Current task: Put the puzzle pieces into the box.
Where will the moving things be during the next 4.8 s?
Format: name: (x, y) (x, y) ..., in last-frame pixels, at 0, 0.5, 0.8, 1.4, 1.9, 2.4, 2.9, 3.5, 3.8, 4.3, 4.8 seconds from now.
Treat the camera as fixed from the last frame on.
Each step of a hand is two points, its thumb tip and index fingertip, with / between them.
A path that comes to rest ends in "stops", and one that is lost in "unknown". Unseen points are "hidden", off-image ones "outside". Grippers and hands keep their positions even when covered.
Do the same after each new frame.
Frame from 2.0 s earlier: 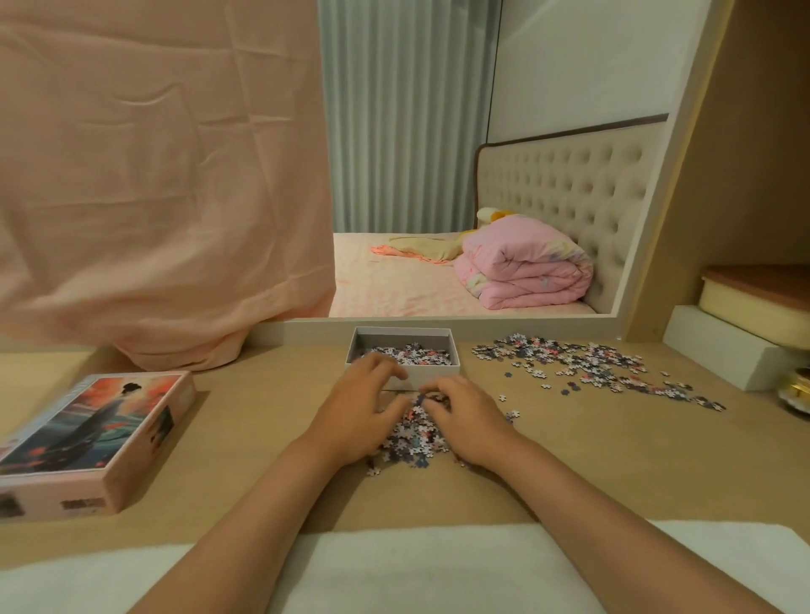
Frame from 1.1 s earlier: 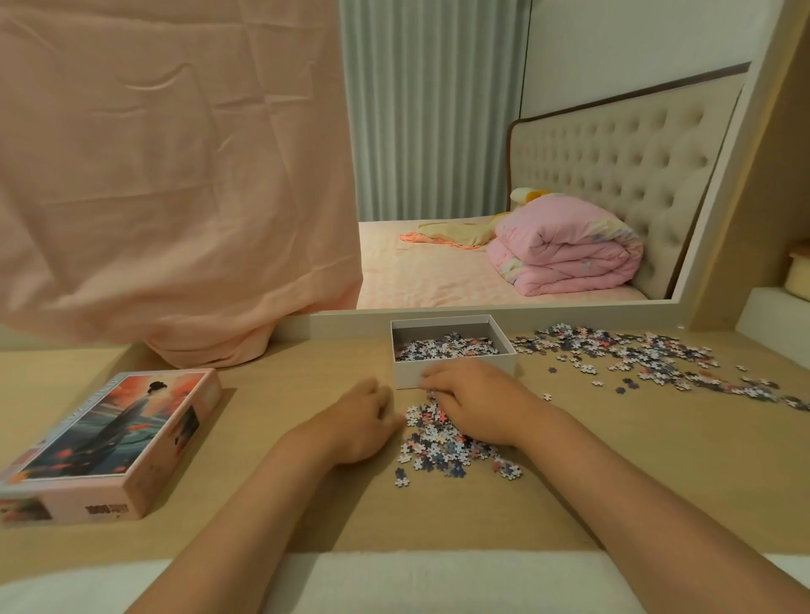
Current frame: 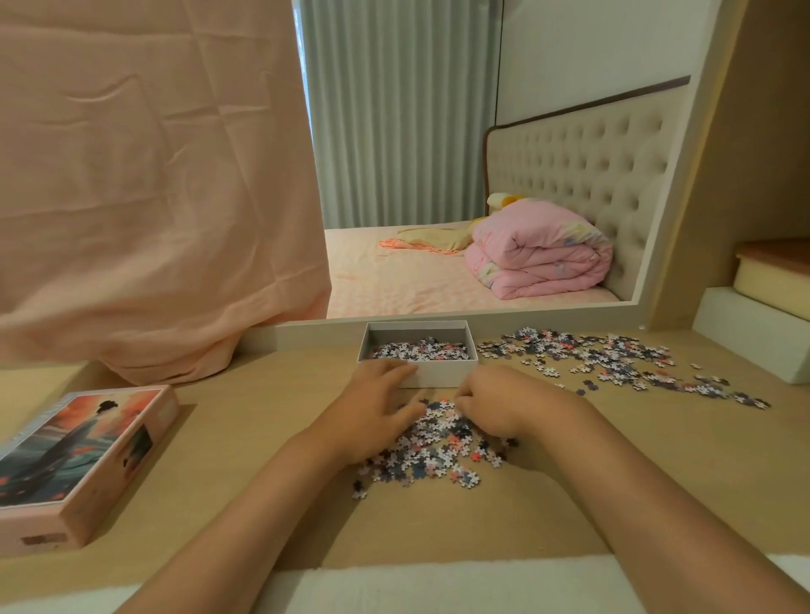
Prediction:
small heap of jigsaw pieces: (430, 443) (430, 443) (415, 434) (410, 387) (408, 360) (410, 443) (408, 432) (401, 349) (432, 443) stops
left hand: (427, 400)/(417, 355) (394, 392)/(394, 361) (406, 438)/(407, 402) (391, 397)/(401, 393) (396, 354)/(401, 350) (397, 457)/(397, 418) (395, 442)/(401, 430) (389, 352)/(390, 343) (389, 356)/(397, 342) (407, 430)/(411, 412) (430, 453)/(420, 406)
right hand: (463, 397)/(473, 423) (456, 370)/(444, 375) (425, 436)/(411, 399) (422, 392)/(419, 388) (417, 362)/(414, 338) (406, 482)/(397, 406) (411, 440)/(405, 418) (414, 346)/(409, 331) (426, 354)/(415, 346) (426, 396)/(408, 405) (455, 418)/(434, 417)

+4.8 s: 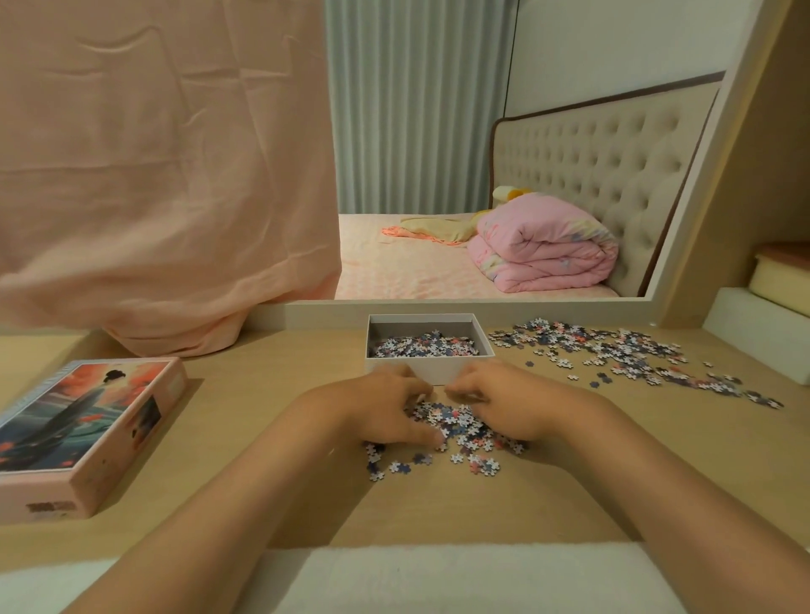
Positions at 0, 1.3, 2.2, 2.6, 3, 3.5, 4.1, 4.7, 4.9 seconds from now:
small heap of jigsaw pieces: (445, 422) (427, 342) (443, 431) (492, 437) (492, 428) (457, 424) (437, 418) (427, 406) (423, 386)
left hand: (446, 436)/(434, 389) (415, 349)/(417, 342) (461, 347)/(459, 351) (517, 469)/(512, 415) (506, 450)/(508, 426) (464, 454)/(463, 402) (438, 445)/(439, 392) (428, 424)/(425, 407) (423, 402)/(420, 386)
right hand: (471, 402)/(448, 400) (441, 349)/(438, 338) (499, 344)/(483, 334) (524, 398)/(504, 397) (534, 447)/(509, 416) (507, 462)/(495, 409) (446, 438)/(451, 395) (427, 422)/(431, 405) (440, 403)/(437, 392)

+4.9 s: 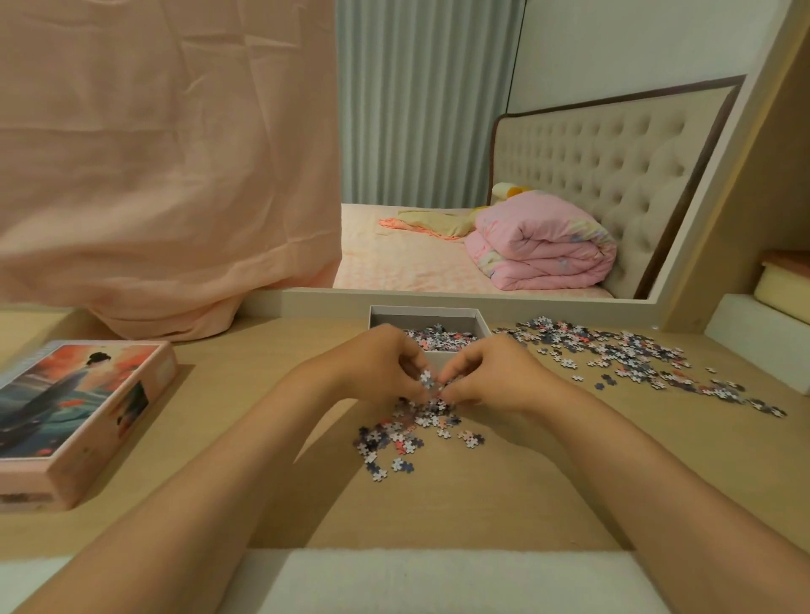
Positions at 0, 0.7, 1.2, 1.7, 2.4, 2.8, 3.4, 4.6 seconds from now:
small heap of jigsaw pieces: (430, 382) (426, 337) (413, 425) (413, 425) (412, 430) (422, 425) (427, 421) (419, 431)
left hand: (430, 399)/(426, 383) (422, 343)/(422, 345) (418, 381)/(430, 336) (412, 376)/(418, 315) (400, 447)/(411, 403) (426, 465)/(396, 414) (423, 433)/(424, 414) (419, 339)/(422, 336)
right hand: (447, 401)/(444, 390) (436, 329)/(436, 335) (448, 347)/(433, 352) (416, 347)/(413, 345) (437, 403)/(407, 409) (432, 455)/(447, 420) (433, 433)/(428, 414) (439, 359)/(424, 362)

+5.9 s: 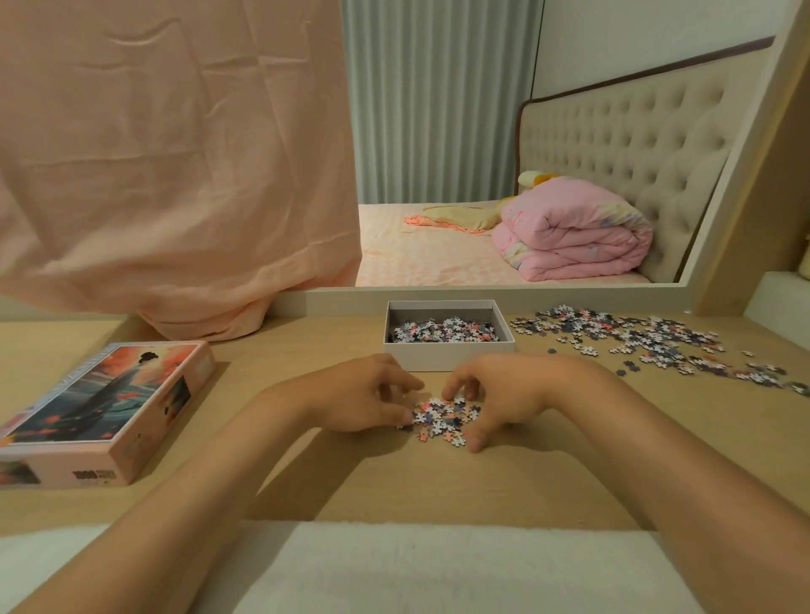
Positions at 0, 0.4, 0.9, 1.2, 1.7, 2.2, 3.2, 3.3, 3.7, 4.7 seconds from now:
small heap of jigsaw pieces: (442, 418) (439, 416) (437, 406) (437, 391) (443, 320) (432, 405) (434, 400) (435, 399) (440, 358) (435, 398)
left hand: (416, 416)/(427, 384) (429, 443)/(413, 409) (436, 417)/(433, 400) (429, 407)/(427, 396) (432, 320)/(432, 312) (435, 340)/(443, 336) (427, 407)/(433, 397) (428, 405)/(432, 396) (437, 373)/(430, 363) (436, 413)/(434, 398)
right hand: (463, 449)/(441, 396) (457, 438)/(450, 384) (440, 421)/(432, 398) (447, 403)/(436, 394) (459, 317)/(453, 302) (459, 348)/(449, 347) (434, 412)/(435, 402) (436, 408)/(436, 401) (439, 372)/(440, 363) (439, 395)/(430, 389)

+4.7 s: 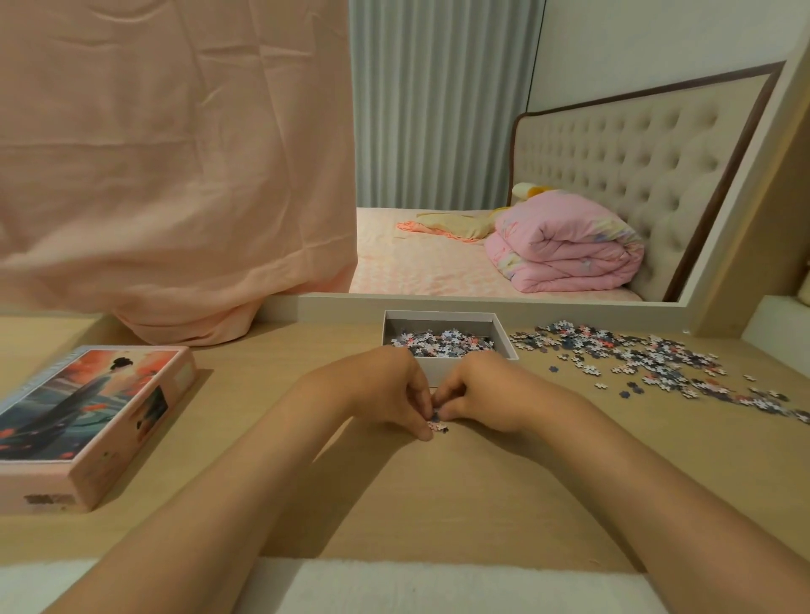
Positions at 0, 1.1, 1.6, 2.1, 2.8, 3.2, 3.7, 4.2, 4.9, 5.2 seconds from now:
small heap of jigsaw pieces: (434, 417) (435, 424) (440, 337) hidden hidden hidden hidden hidden hidden hidden
large batch of loose jigsaw pieces: (628, 352) (628, 352) (628, 352) (628, 352) (628, 352) (628, 352) (628, 352) (609, 341) (592, 354) (615, 383)
left hand: (435, 433)/(433, 417) (430, 427)/(431, 422) (420, 333)/(421, 336) (432, 365)/(439, 348) (431, 373)/(438, 343) (434, 369)/(435, 333) (594, 341)/(588, 308) (595, 360)/(566, 328) (592, 356)/(574, 330) (590, 345)/(576, 337)
right hand: (438, 413)/(427, 407) (439, 433)/(438, 425) (460, 335)/(452, 331) (443, 443)/(432, 426) (452, 356)/(449, 341) (449, 362)/(444, 338) (597, 347)/(595, 326) (602, 366)/(586, 352) (603, 349)/(581, 331) (628, 354)/(603, 353)

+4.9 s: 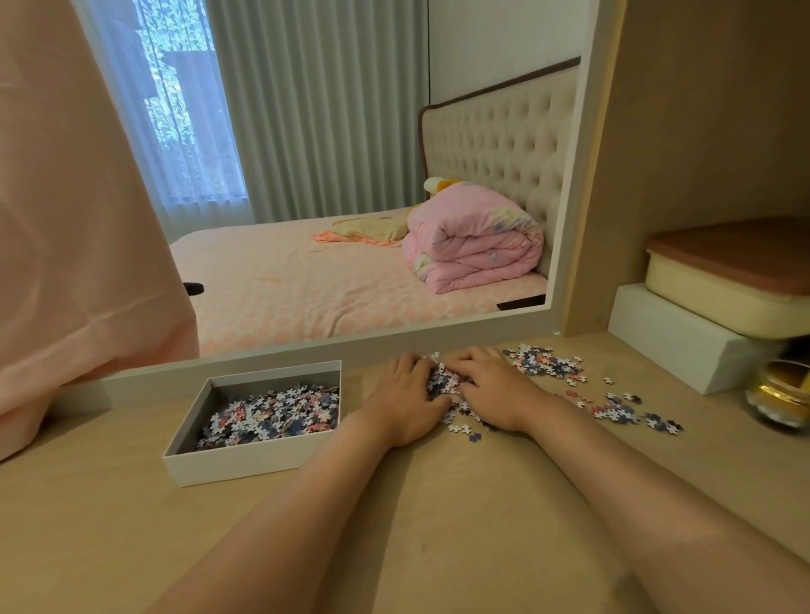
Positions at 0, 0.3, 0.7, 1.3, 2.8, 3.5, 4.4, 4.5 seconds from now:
large batch of loose jigsaw pieces: (448, 389) (463, 425) (477, 423) (453, 486) (313, 567) (306, 566) (245, 575) (251, 573)
left hand: (449, 390)/(435, 359) (439, 382)/(431, 370) (472, 383)/(445, 349) (456, 467)/(445, 421) (294, 603)/(296, 474) outside/(322, 485) outside/(260, 484) outside/(268, 487)
right hand: (461, 379)/(443, 358) (478, 386)/(452, 389) (483, 375)/(493, 346) (454, 441)/(436, 412) (327, 471)/(320, 440) (340, 458)/(322, 435) (279, 507)/(276, 480) (288, 481)/(272, 471)

